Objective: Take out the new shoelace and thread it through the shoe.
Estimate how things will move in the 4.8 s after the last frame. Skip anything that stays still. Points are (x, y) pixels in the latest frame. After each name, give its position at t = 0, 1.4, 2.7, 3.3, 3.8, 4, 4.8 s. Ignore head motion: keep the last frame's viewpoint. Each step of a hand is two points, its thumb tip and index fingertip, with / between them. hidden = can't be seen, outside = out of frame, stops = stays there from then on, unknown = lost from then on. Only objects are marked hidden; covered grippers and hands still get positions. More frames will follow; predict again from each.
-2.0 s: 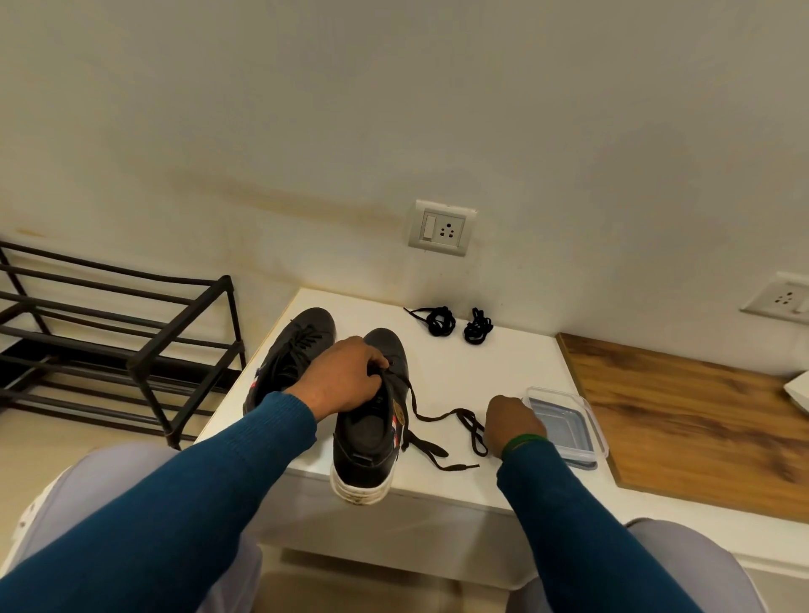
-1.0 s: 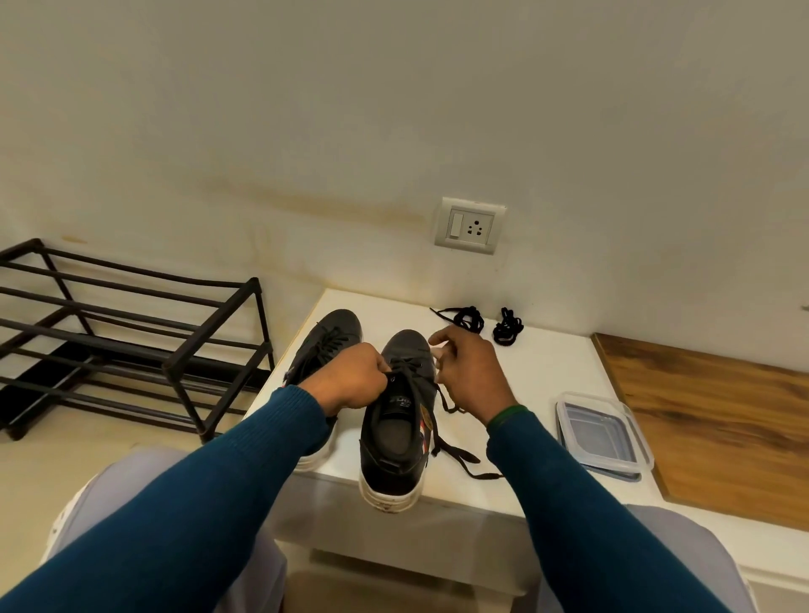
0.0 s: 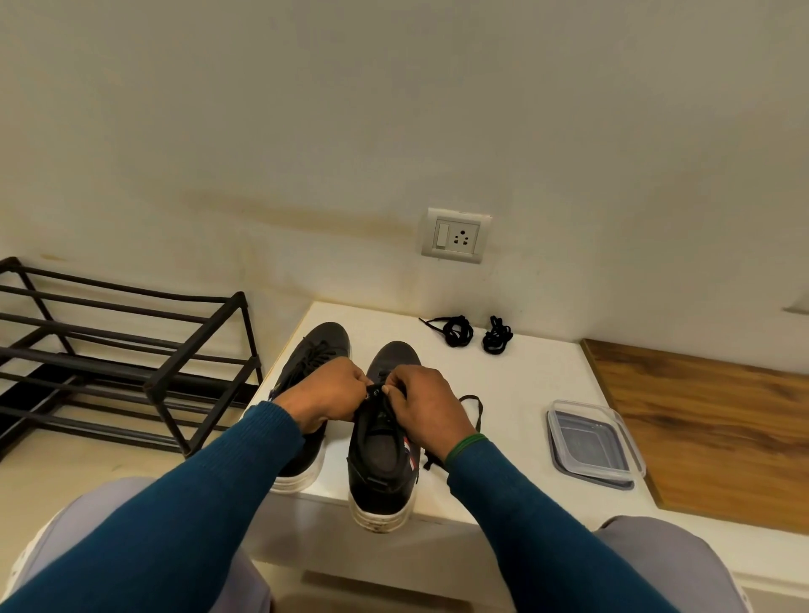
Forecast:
long black shoelace: (449, 411) (360, 373) (357, 387) (400, 395) (411, 393) (414, 398) (387, 380)
left hand: (355, 395)/(371, 404) (321, 299)/(333, 303) (357, 333)/(355, 321) (378, 371)/(370, 371) (361, 393)/(356, 397) (370, 350)/(367, 345) (393, 325)/(396, 294)
right hand: (386, 385)/(387, 392) (369, 384)/(374, 382) (376, 397)/(382, 382) (404, 381)/(404, 379) (442, 400)/(434, 396) (431, 383)/(432, 376) (390, 352)/(389, 350)

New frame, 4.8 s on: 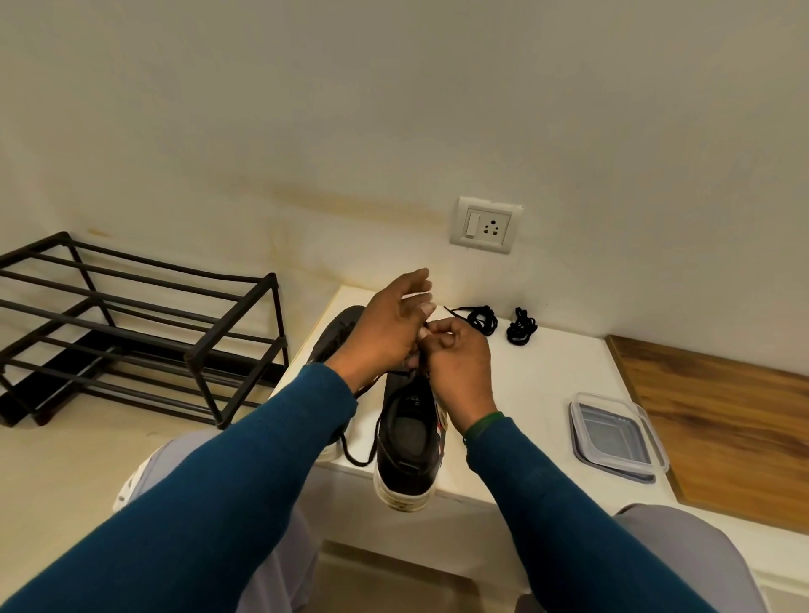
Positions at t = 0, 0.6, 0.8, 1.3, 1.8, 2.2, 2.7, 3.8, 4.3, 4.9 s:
long black shoelace: (417, 360) (396, 381) (423, 378) (437, 392) (437, 392) (465, 395) (466, 395) (469, 407) (478, 422) (469, 372)
left hand: (425, 308)/(429, 278) (397, 314)/(410, 318) (417, 355)/(426, 355) (423, 373)/(435, 364) (427, 379)/(440, 367) stops
right hand: (421, 334)/(420, 332) (425, 399)/(428, 397) (435, 391)/(426, 398) (443, 399)/(436, 393) (447, 401)/(435, 393) (489, 357)/(489, 367) (501, 346)/(497, 356) (486, 405)/(486, 413) (507, 393)/(504, 391) (539, 364)/(532, 360)

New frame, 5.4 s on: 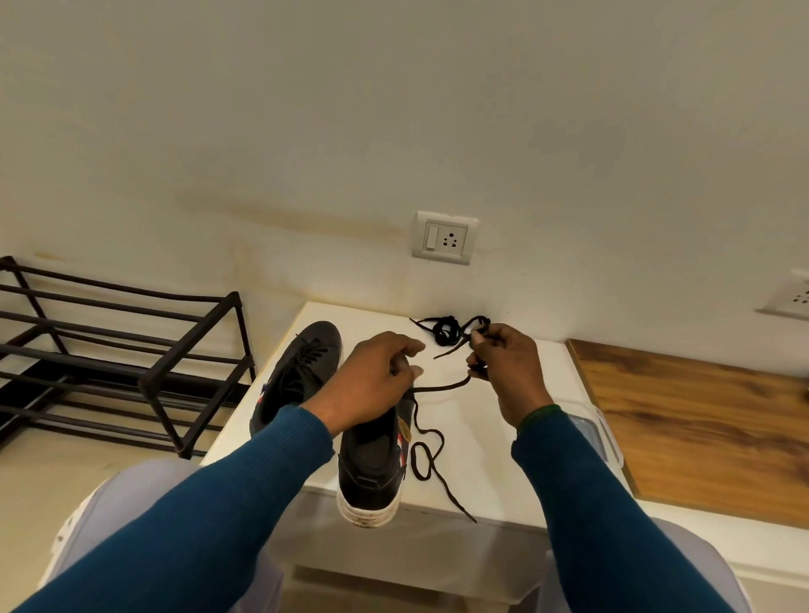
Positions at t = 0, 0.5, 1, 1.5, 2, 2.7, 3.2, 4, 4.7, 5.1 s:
long black shoelace: (436, 388) (427, 411) (422, 427) (419, 432) (418, 430) (417, 444) (420, 449) (373, 404) (372, 394) (359, 377)
left hand: (416, 367)/(424, 346) (411, 353)/(413, 349) (384, 404)/(378, 383) (379, 403)/(370, 401) (373, 396)/(372, 402) (374, 395)/(372, 403) (360, 393)/(360, 406) (355, 396)/(365, 400) (353, 393)/(359, 403) (327, 337)/(339, 340)
right hand: (478, 337)/(474, 332) (446, 345)/(450, 316) (421, 368)/(409, 369) (403, 400)/(399, 400) (411, 380)/(406, 380) (402, 407)/(397, 394) (404, 405)/(403, 414) (377, 392)/(375, 390) (372, 391)/(364, 388) (370, 391)/(361, 381)

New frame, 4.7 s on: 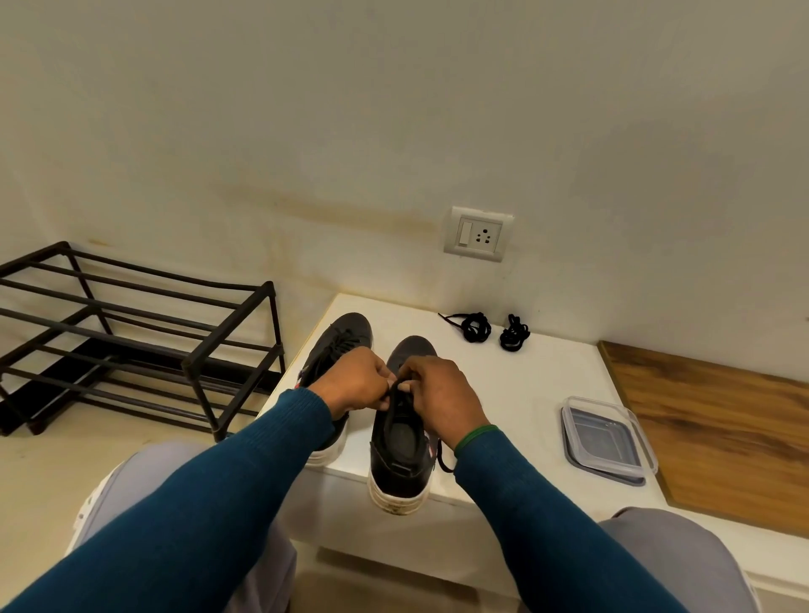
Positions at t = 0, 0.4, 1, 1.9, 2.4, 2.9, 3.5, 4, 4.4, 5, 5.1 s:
long black shoelace: (404, 386) (392, 369) (384, 374) (386, 357) (397, 377) (426, 389) (431, 378) (426, 377) (422, 382) (422, 368) (421, 361)
left hand: (385, 383)/(391, 394) (363, 328)/(374, 331) (390, 330)/(385, 337) (363, 274)/(360, 302) (394, 381)/(380, 369) (380, 391)/(378, 377) (406, 301)/(398, 313) (399, 370)/(388, 385) (413, 320)/(419, 323) (415, 344)/(422, 346) (411, 335)/(419, 336)
right hand: (405, 383)/(397, 379) (403, 382)/(394, 373) (390, 389)/(395, 372) (388, 390)/(401, 373) (402, 395)/(403, 373) (455, 397)/(450, 397) (469, 339)/(470, 347) (458, 353)/(457, 346) (455, 351)/(448, 350) (437, 361)/(421, 356) (431, 366)/(419, 367)

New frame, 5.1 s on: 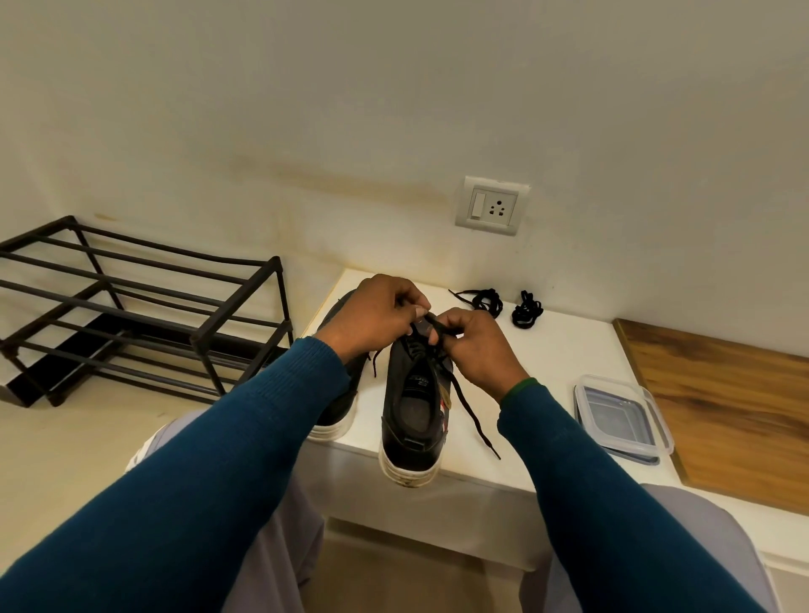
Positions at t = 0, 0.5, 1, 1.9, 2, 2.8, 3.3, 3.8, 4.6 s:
long black shoelace: (431, 336) (440, 316) (426, 352) (425, 350) (424, 355) (427, 353) (433, 322) (422, 328) (428, 326)
left hand: (421, 310)/(429, 311) (402, 302)/(399, 303) (400, 348)/(412, 327) (414, 351)/(415, 350) (411, 354)/(412, 352) (411, 308)/(415, 332) (420, 299)/(432, 299) (437, 311)/(435, 318) (425, 307)/(430, 329)
right hand: (441, 342)/(429, 342) (527, 264)/(500, 275) (468, 344)/(476, 344) (439, 349)/(436, 360) (439, 355)/(441, 362) (469, 319)/(464, 332) (445, 304)/(432, 298) (439, 316)/(434, 306) (442, 324)/(438, 311)

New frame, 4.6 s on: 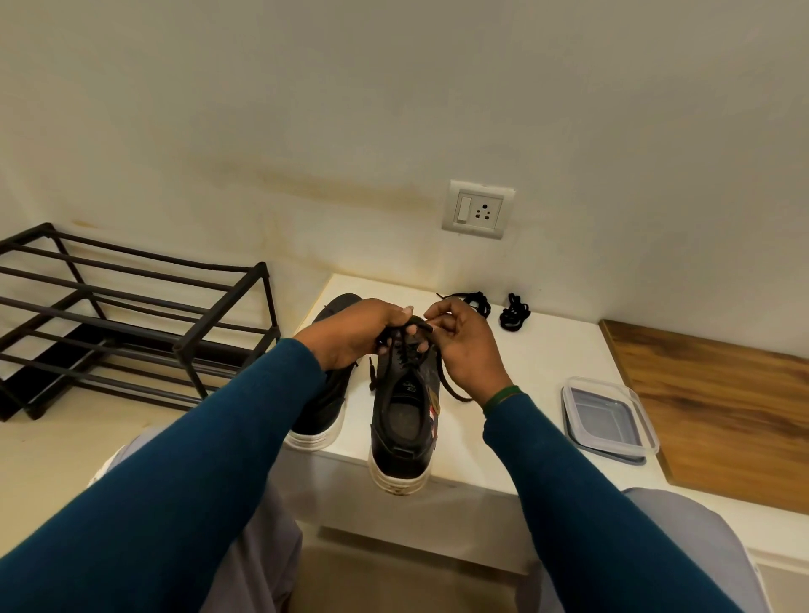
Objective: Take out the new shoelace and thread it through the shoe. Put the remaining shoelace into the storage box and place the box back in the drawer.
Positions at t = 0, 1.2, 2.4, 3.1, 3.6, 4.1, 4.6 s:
black sneaker with white sole: (406, 407) (406, 407) (359, 381) (368, 365) stops
black sneaker with white sole: (324, 384) (324, 384) (308, 327) (326, 367) (293, 356) stops
long black shoelace: (415, 332) (415, 382) (376, 352) stops
coiled black shoelace: (475, 303) (475, 303) (475, 303) (475, 303) (483, 301) (464, 358) (618, 314)
coiled black shoelace: (513, 313) (513, 313) (513, 313) (519, 304) (513, 306) (541, 355) (613, 403)
left hand: (412, 313)/(417, 335) (404, 302)/(380, 321) (305, 352)/(290, 336) (399, 311)/(376, 315) (479, 319)/(482, 304) (457, 374)/(465, 358) (627, 315)/(622, 318)
right hand: (429, 330)/(424, 317) (431, 393)/(433, 389) (377, 373)/(387, 343) (499, 314)/(515, 301) (506, 321)/(500, 311) (556, 374)/(544, 358) (617, 417)/(606, 409)

